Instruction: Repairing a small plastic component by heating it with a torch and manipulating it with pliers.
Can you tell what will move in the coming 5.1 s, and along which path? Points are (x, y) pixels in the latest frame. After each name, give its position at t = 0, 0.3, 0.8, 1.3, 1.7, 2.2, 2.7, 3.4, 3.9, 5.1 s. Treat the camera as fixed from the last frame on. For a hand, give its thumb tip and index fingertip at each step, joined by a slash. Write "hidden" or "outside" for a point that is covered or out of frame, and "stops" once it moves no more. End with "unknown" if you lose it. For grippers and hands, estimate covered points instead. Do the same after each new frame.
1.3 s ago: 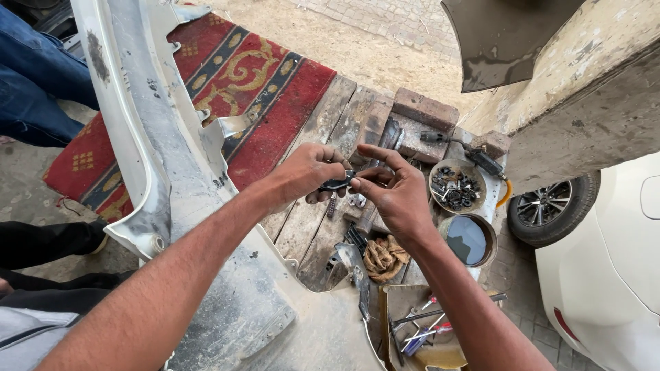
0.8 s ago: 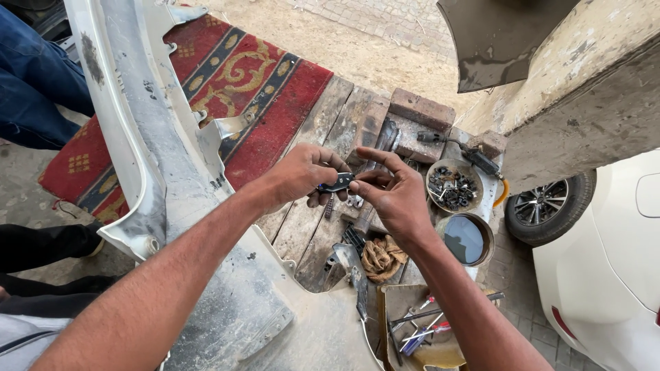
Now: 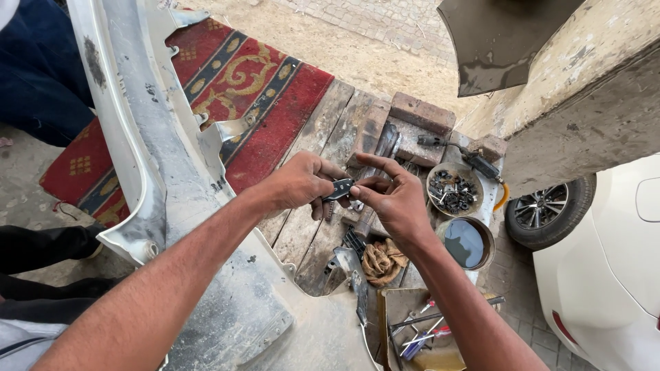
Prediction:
left hand: (328, 194)/(349, 180) (331, 195)/(353, 182) (339, 196)/(352, 184) (333, 168)/(329, 155) (336, 175)/(334, 163) (345, 176)/(344, 165) (329, 166)/(328, 156) (342, 187)/(346, 180) (331, 175)/(332, 168) (333, 179)/(332, 174)
right hand: (350, 193)/(359, 152) (350, 197)/(362, 157) (351, 195)/(363, 156) (347, 193)/(347, 171) (362, 192)/(365, 177) (381, 228)/(382, 214) (391, 230)/(391, 218) (383, 224)/(383, 214) (362, 197)/(364, 189) (336, 197)/(329, 196)

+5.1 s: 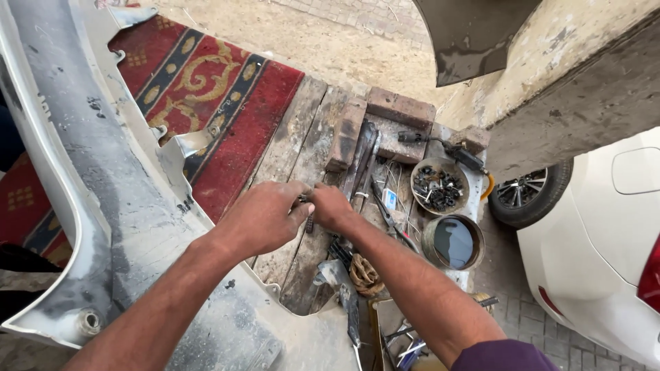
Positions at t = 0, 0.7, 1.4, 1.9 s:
bunch of keys with black fob: (305, 202) (310, 199) (314, 196) (316, 213)
left hand: (305, 207)/(305, 198) (305, 209)/(302, 203) (301, 211)/(294, 205) (319, 230)/(312, 213)
right hand: (315, 210)/(308, 209) (300, 211)/(297, 201) (314, 201)/(307, 193) (319, 231)/(316, 199)

